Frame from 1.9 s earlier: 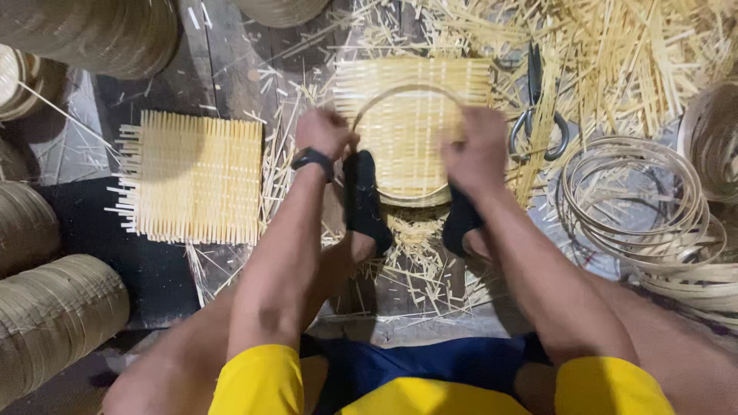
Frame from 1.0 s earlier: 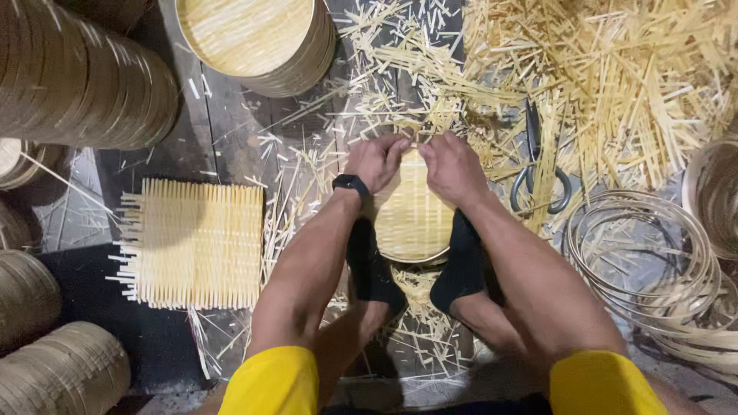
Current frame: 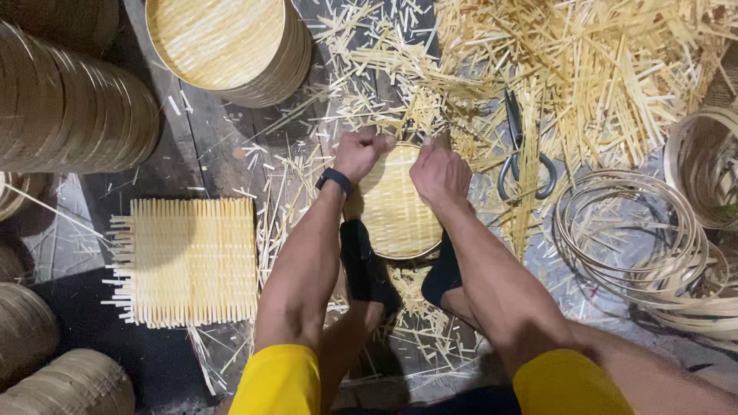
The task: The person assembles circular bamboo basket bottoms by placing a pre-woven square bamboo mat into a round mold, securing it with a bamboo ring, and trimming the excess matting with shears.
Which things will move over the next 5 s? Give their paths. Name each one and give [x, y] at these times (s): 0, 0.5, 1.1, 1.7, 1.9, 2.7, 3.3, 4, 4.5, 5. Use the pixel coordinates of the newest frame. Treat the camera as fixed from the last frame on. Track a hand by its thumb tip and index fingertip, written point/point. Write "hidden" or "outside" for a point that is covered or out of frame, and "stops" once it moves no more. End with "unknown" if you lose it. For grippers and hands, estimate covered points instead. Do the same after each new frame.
thin bamboo ring: [401, 199] [406, 197] [399, 196] [432, 244] [408, 203] [388, 195] [388, 207] [395, 204] [390, 206] [396, 206]
woven bamboo mat (basket bottom): [399, 201] [405, 200] [399, 196] [434, 243] [409, 206] [387, 189] [392, 204] [399, 204] stops
round wooden mold with handle: hidden hidden hidden [431, 230] [409, 192] [391, 194] [391, 204] [398, 203] [395, 202] [402, 204]
large metal shears: [522, 156] [522, 156] [522, 156] [522, 156] [522, 156] [492, 164] [481, 187] [507, 151] [474, 202] [459, 184]
long woven bamboo offcut strip: [528, 173] [528, 173] [528, 173] [524, 172] [516, 174] [511, 144] [488, 135] hidden hidden hidden
left hand: [391, 141]/[380, 155] [367, 148]/[366, 151] [361, 146]/[361, 151] [418, 255]/[395, 255] [415, 251]/[409, 241] [420, 223]/[380, 172] [420, 219]/[368, 180] [408, 215]/[377, 174] [426, 193]/[370, 172] [430, 203]/[381, 170]
right hand: [425, 140]/[434, 150] [376, 139]/[405, 155] [418, 201]/[431, 159] [508, 226]/[533, 225] [507, 213]/[515, 217] [498, 190]/[506, 184] [492, 165]/[493, 153] [504, 169]/[515, 167] [475, 215]/[495, 196] [463, 185]/[483, 176]

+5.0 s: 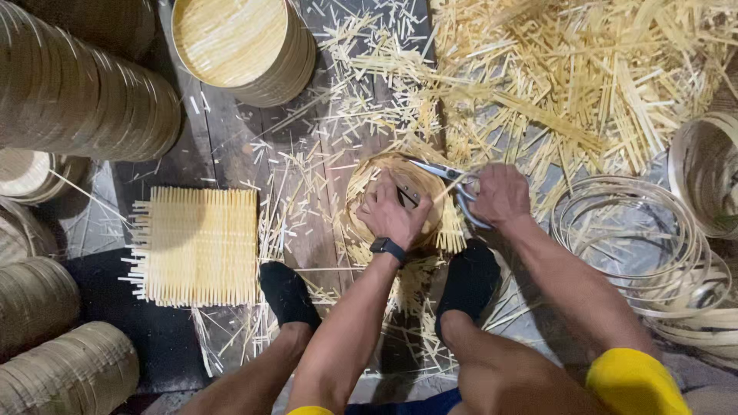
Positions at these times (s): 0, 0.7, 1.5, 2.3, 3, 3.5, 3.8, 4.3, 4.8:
thin bamboo ring: [394, 202] [395, 208] [391, 203] [393, 210] [390, 212] [394, 210] [393, 212] [394, 217] [399, 219]
round wooden mold with handle: [400, 201] [401, 206] [394, 203] [398, 210] [391, 211] [396, 209] [397, 212] [400, 220] [401, 217]
large metal shears: [459, 184] [460, 181] [449, 177] [454, 185] [453, 182] [460, 188] [456, 185] [455, 186] [517, 155]
left hand: [428, 201]/[382, 167] [422, 227]/[410, 182] [418, 217]/[383, 175] [408, 238]/[409, 186] [425, 233]/[408, 185] [430, 223]/[405, 187] [417, 233]/[390, 177] [393, 246]/[411, 189] [417, 220]/[378, 182]
right hand: [464, 186]/[486, 178] [474, 178]/[479, 184] [464, 178]/[481, 183] [468, 188]/[484, 184] [480, 198]/[495, 185] [480, 192]/[487, 171] [481, 189]/[491, 176] [479, 199]/[483, 174] [507, 179]/[555, 169]

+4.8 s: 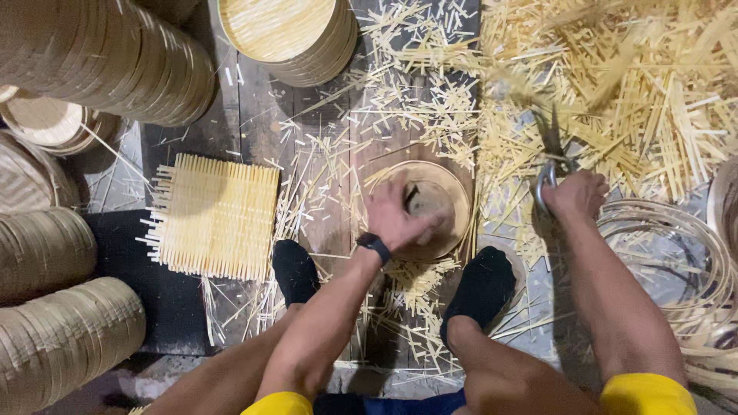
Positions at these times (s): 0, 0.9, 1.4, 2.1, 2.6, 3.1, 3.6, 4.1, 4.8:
thin bamboo ring: [419, 211] [422, 217] [440, 217] [454, 187] [428, 205] [429, 194] [431, 199] [472, 187] [432, 214]
woven bamboo mat (basket bottom): [419, 211] [422, 217] [439, 215] [454, 187] [428, 205] [429, 194] [431, 199] [472, 187] [432, 214]
round wooden mold with handle: [421, 210] [426, 222] [447, 220] [451, 217] [432, 233] [433, 219] [430, 223] [458, 215] [432, 218]
left hand: [437, 215]/[402, 171] [437, 175]/[421, 169] [405, 196]/[398, 190] [445, 198]/[441, 174] [422, 212]/[424, 188] [421, 204]/[403, 167] [416, 206]/[421, 187] [424, 209]/[427, 183] [423, 182]/[416, 167]
right hand: [535, 185]/[587, 180] [468, 209]/[475, 211] [472, 181]/[493, 166] [464, 183]/[466, 177] [441, 208]/[432, 187] [451, 190]/[450, 178] [432, 199]/[438, 179] [496, 191]/[550, 170] [494, 166]/[444, 173]

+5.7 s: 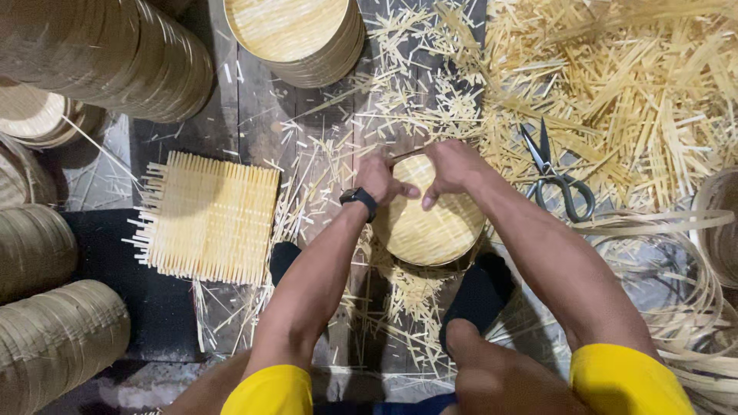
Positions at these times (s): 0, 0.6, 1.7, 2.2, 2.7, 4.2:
thin bamboo ring: [429, 210] [428, 226] [421, 218] [384, 207] [410, 136] outside
woven bamboo mat (basket bottom): [429, 212] [428, 226] [421, 218] [384, 207] [410, 136] outside
round wooden mold with handle: [429, 216] [430, 218] [416, 211] [527, 220] [509, 242] hidden
left hand: [415, 193]/[389, 163] [391, 175]/[379, 182] [368, 180]/[373, 186] [345, 160]/[337, 158] [396, 195]/[416, 175] [219, 264]/[209, 238]
right hand: [426, 209]/[437, 169] [432, 198]/[444, 169] [401, 232]/[444, 190] [566, 247]/[532, 214] [543, 264]/[531, 243] unknown

